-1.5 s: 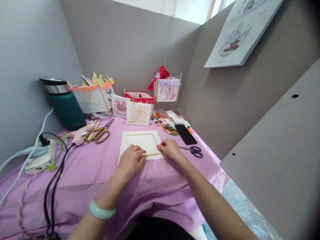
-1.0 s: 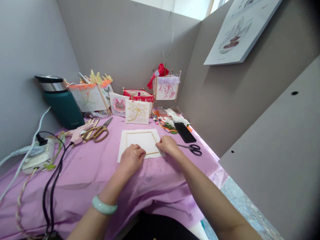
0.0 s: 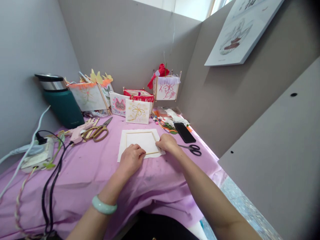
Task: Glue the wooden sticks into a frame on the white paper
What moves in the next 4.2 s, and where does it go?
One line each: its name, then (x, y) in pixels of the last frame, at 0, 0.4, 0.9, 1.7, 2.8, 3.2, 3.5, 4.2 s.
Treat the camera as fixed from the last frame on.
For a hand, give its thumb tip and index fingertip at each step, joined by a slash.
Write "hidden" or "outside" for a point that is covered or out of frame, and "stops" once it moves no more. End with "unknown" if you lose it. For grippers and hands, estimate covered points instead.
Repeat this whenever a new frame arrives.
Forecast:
left hand: (144, 153)/(145, 155) (144, 153)/(145, 154) (144, 153)/(145, 154) (144, 153)/(145, 155) (144, 153)/(145, 154) (144, 153)/(146, 154) (144, 153)/(145, 155) (142, 130)/(143, 130)
right hand: (158, 144)/(160, 143) (159, 145)/(160, 144) (159, 143)/(160, 142) (161, 141)/(161, 144) (155, 146)/(156, 148) (155, 146)/(156, 148) (156, 144)/(157, 149) (154, 135)/(155, 136)

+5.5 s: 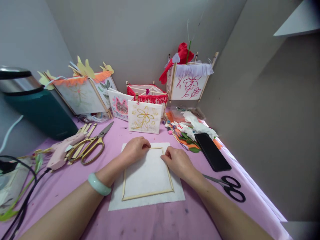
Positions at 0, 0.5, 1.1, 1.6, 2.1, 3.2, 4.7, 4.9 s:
thin wooden stick: (147, 149) (143, 149) (140, 149) (141, 150) (145, 150) stops
thin wooden stick: (148, 195) (148, 195) (148, 195) (148, 195) (140, 197) (148, 194) stops
left hand: (147, 147)/(150, 147) (119, 147)/(123, 147) (124, 150)/(127, 151) (125, 151)/(127, 150) (125, 151)/(128, 150) (125, 150)/(127, 150) (126, 151)/(128, 149) (124, 147)/(125, 145)
right hand: (164, 155)/(166, 158) (160, 144)/(159, 146) (151, 147)/(150, 149) (151, 148)/(150, 149) (138, 197)/(141, 195) (168, 146)/(166, 149) (165, 148)/(163, 149) (165, 147)/(163, 148)

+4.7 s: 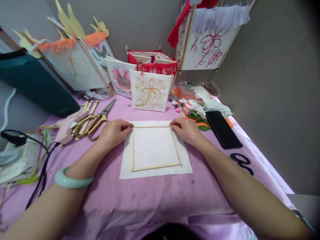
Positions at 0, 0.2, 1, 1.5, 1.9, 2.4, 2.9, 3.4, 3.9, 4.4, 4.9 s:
left hand: (132, 128)/(133, 127) (129, 124)/(130, 122) (164, 164)/(166, 168) (165, 164)/(167, 169) (166, 164)/(167, 169) (130, 154)/(132, 154) (128, 171)/(128, 170) (130, 167)/(129, 166) (126, 146)/(122, 149) (133, 133)/(132, 129) (134, 134)/(134, 135)
right hand: (173, 125)/(170, 126) (173, 125)/(170, 126) (172, 125)/(170, 125) (173, 125)/(171, 126) (172, 125)/(170, 126) (176, 134)/(182, 141) (171, 142)/(181, 149) (172, 141)/(181, 147) (171, 136)/(180, 142) (149, 124)/(148, 125) (149, 123)/(149, 125)

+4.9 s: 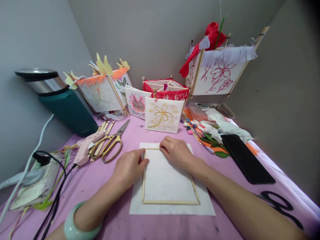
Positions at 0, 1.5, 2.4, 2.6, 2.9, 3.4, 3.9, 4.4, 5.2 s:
thin wooden stick: (171, 203) (171, 203) (171, 203) (171, 203) (171, 203) (171, 203) (171, 203) (171, 203) (160, 203)
left hand: (147, 159)/(146, 159) (146, 155)/(146, 154) (146, 156)/(145, 151) (146, 155)/(145, 151) (149, 156)/(143, 159) (146, 154)/(142, 157) (145, 155)/(143, 156) (145, 154)/(143, 155) (140, 173)/(147, 170)
right hand: (162, 147)/(162, 149) (161, 146)/(162, 148) (160, 146)/(160, 148) (160, 146)/(160, 148) (160, 146)/(160, 148) (160, 146)/(160, 148) (160, 146)/(160, 148) (159, 147)/(160, 148) (158, 203)/(159, 202)

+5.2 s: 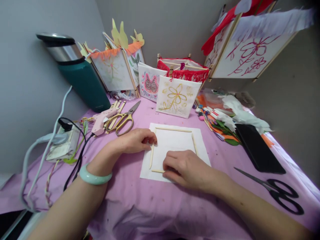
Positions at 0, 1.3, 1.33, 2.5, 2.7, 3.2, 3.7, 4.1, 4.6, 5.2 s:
thin wooden stick: (195, 148) (195, 148) (195, 148) (203, 154) (203, 154) (210, 154) (202, 153) stops
thin wooden stick: (153, 149) (154, 148) (155, 147) (160, 145) stops
thin wooden stick: (167, 173) (176, 173) (176, 173) (178, 173) (178, 173) (178, 173) (177, 173) (177, 173) (173, 173) (173, 173)
left hand: (150, 147)/(157, 145) (153, 145)/(155, 144) (154, 145)/(156, 144) (177, 171)/(178, 174) (176, 170)/(178, 174) (176, 170)/(178, 174) (176, 171)/(177, 174) (177, 172)/(178, 174) (176, 128)/(176, 128) (177, 127)/(177, 129)
right hand: (166, 172)/(167, 172) (186, 148)/(186, 150) (190, 148)/(191, 150) (198, 153)/(201, 160) (198, 153)/(201, 160) (206, 152)/(209, 161) (199, 153)/(201, 159) (198, 152)/(200, 158) (199, 152)/(201, 159) (198, 145)/(201, 151)

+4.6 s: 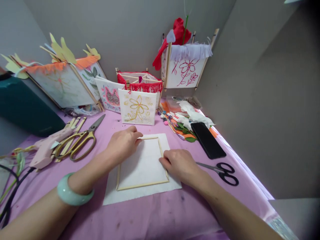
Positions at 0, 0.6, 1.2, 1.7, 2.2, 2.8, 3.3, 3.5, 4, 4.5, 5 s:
thin wooden stick: (143, 186) (143, 186) (143, 186) (143, 186) (152, 184) (153, 183) (152, 184) (144, 184) stops
left hand: (140, 138)/(142, 138) (142, 137)/(144, 139) (142, 137)/(144, 139) (142, 137)/(144, 138) (160, 180)/(156, 179) (155, 178)/(153, 183) (157, 179)/(155, 182) (153, 167)/(150, 169) (113, 143)/(115, 142) (118, 145)/(121, 143) (118, 147)/(121, 143)
right hand: (164, 157)/(168, 162) (162, 150)/(166, 155) (161, 148)/(164, 152) (161, 148)/(164, 151) (160, 149)/(164, 150) (161, 149)/(163, 150) (161, 149)/(163, 150) (160, 149)/(164, 152) (162, 140)/(160, 137) (162, 141)/(160, 140) (162, 142)/(160, 140)

